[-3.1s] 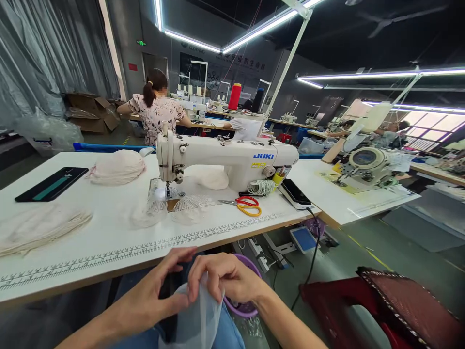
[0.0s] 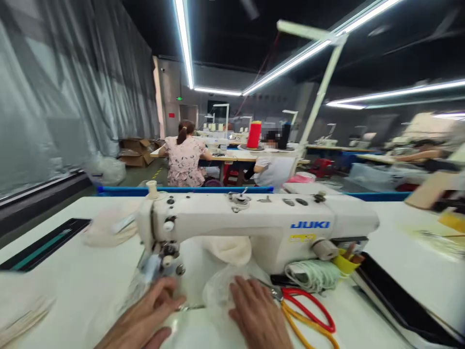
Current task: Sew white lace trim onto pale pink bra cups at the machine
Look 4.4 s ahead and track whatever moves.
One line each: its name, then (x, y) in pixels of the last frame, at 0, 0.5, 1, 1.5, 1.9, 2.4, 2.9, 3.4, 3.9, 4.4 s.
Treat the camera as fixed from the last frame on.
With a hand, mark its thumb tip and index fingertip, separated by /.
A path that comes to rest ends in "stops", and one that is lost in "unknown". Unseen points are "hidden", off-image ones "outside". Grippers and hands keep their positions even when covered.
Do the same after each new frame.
white lace and sheer mesh bra cup piece: hidden (120, 326) (89, 329) (110, 336) (109, 337) (128, 332) (134, 326) (133, 326) (151, 303) (157, 294)
right hand: (231, 304)/(230, 289) (129, 303)/(140, 291) (125, 279)/(133, 293) (150, 284)/(148, 288) (136, 313)/(127, 328) (161, 308)/(149, 303) (167, 315)/(153, 300) (142, 318)/(153, 303) (152, 305)/(162, 282) (167, 286)/(176, 284)

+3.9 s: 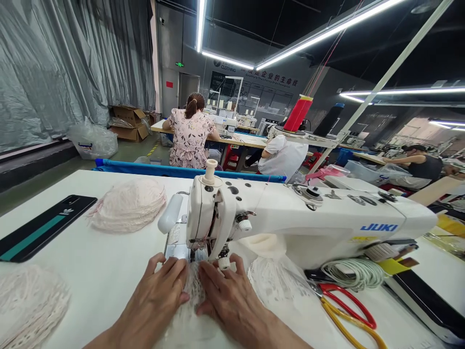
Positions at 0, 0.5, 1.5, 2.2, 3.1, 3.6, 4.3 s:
white lace and sheer mesh bra cup piece: (190, 301) (194, 289) (191, 284) (187, 278) (186, 282) (186, 283) (186, 253)
left hand: (184, 276)/(191, 278) (186, 265)/(192, 267) (180, 288)/(189, 299) (178, 315)/(185, 321) (171, 329)/(181, 331) (177, 331)/(191, 324) (186, 267)/(196, 272)
right hand: (193, 303)/(199, 277) (203, 280)/(212, 277) (210, 295)/(196, 295) (201, 321)/(193, 331) (200, 327)/(191, 333) (192, 347)/(193, 336) (191, 291)/(198, 258)

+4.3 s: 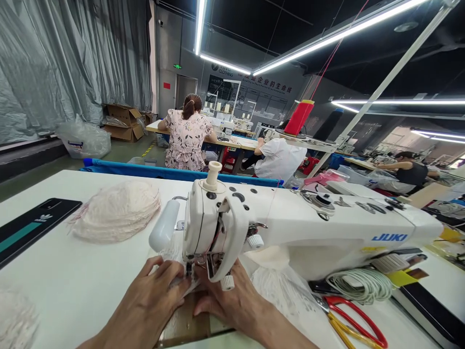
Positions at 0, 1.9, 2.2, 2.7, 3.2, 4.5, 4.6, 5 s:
white lace and sheer mesh bra cup piece: (182, 267) outside outside outside hidden hidden hidden hidden
left hand: (181, 284)/(192, 289) outside (165, 319)/(163, 314) outside unknown
right hand: (187, 315)/(195, 273) outside/(184, 316) outside/(185, 332) outside unknown

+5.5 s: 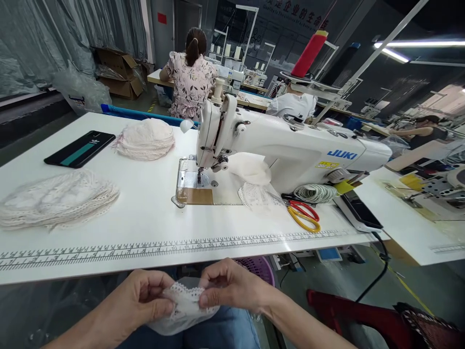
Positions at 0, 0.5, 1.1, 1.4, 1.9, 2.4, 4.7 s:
white lace and sheer mesh bra cup piece: (185, 305) (183, 303) (174, 308) (173, 307) (174, 310) (174, 308) (194, 180)
left hand: (181, 303)/(182, 303) (176, 312)/(172, 309) (176, 291)/(172, 308) (167, 286)/(163, 300) (179, 279)/(171, 294) (188, 283)/(179, 291) unknown
right hand: (198, 312)/(200, 304) (194, 311)/(203, 304) (186, 307)/(196, 301) (190, 302)/(191, 302) (197, 335)/(200, 308) (174, 311)/(194, 292) (204, 198)/(203, 188)

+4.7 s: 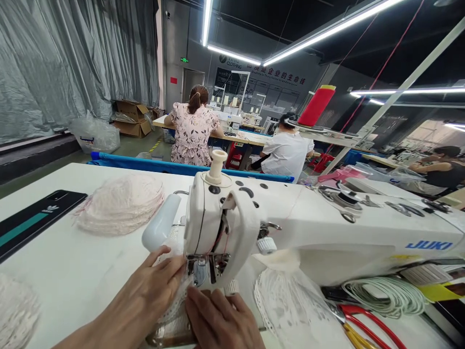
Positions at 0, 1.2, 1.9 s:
white lace and sheer mesh bra cup piece: (173, 286) (172, 274) (169, 273)
right hand: outside/(188, 298) outside/(192, 305) (192, 330)/(192, 301)

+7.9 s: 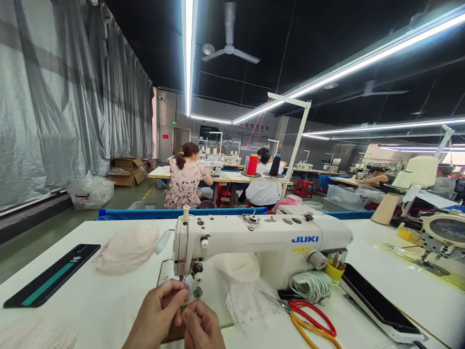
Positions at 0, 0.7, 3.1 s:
left hand: (190, 288)/(187, 297) (168, 324)/(179, 316) unknown
right hand: (186, 303)/(184, 322) (185, 270)/(191, 283) (315, 337)/(313, 329)

